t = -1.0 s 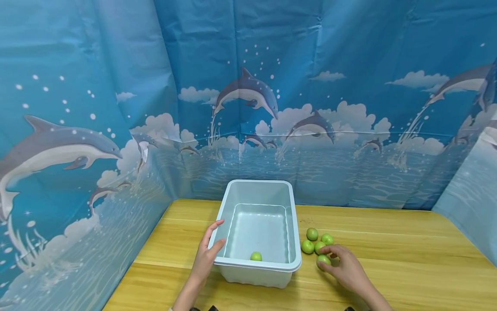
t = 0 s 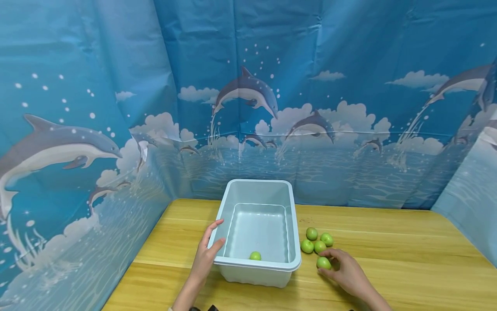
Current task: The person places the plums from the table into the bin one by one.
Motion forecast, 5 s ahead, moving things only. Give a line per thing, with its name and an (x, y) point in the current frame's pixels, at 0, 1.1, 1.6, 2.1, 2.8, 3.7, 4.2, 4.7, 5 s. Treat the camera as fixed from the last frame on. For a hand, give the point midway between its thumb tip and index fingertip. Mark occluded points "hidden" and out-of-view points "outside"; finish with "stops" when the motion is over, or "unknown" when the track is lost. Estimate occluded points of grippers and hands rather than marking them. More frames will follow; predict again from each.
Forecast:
green plum: (324, 263) (323, 264) (322, 261) (322, 257) (323, 254) (321, 248) (318, 245) (316, 244) (313, 244)
right hand: (325, 263) (324, 263) (324, 259) (324, 254) (326, 251) (324, 245) (322, 242) (320, 242) (317, 244)

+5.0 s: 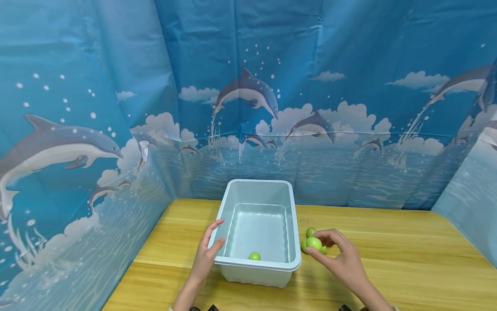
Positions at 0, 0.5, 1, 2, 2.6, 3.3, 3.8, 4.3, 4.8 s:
green plum: (314, 244) (310, 240) (302, 238) (288, 234) (282, 235) (264, 214) stops
right hand: (318, 244) (314, 240) (307, 238) (292, 235) (286, 237) (289, 236) (309, 230) (324, 231) (323, 236)

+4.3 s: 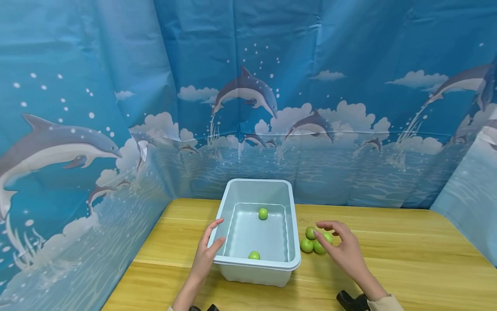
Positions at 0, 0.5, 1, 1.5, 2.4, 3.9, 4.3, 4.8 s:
right hand: (324, 230) (323, 235) (322, 242) (323, 247) (323, 254) (323, 250) (320, 248) (319, 245)

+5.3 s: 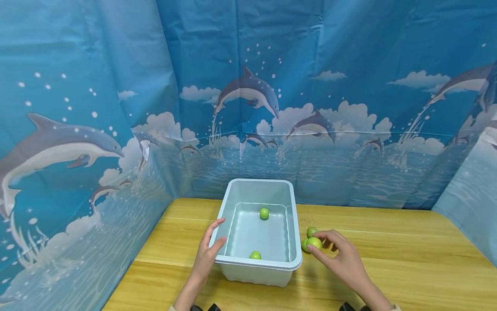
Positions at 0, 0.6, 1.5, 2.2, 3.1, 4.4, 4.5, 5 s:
green plum: (314, 244) (311, 241) (300, 235) (291, 233) (284, 235) (255, 223) stops
right hand: (317, 242) (315, 240) (306, 237) (296, 237) (287, 237) (314, 231) (314, 233) (313, 241)

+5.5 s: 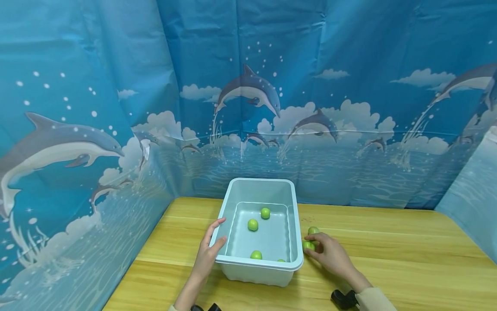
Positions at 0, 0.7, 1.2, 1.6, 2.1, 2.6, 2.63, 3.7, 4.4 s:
green plum: (309, 246) (313, 253) (314, 255) (314, 254) (316, 253) (316, 251) (316, 251) (318, 246) (318, 244)

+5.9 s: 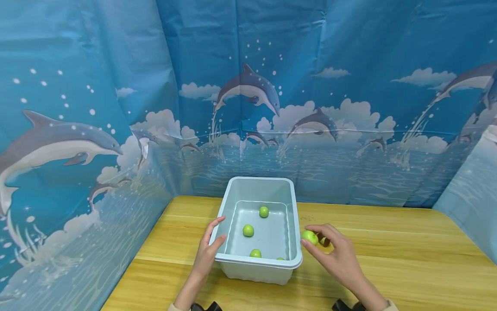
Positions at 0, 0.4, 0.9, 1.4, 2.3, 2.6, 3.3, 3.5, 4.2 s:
green plum: (309, 238) (302, 237) (296, 237) (287, 236) (270, 253) stops
right hand: (312, 235) (304, 235) (298, 235) (291, 235) (296, 233) (307, 229) (326, 228) (326, 230) (327, 236)

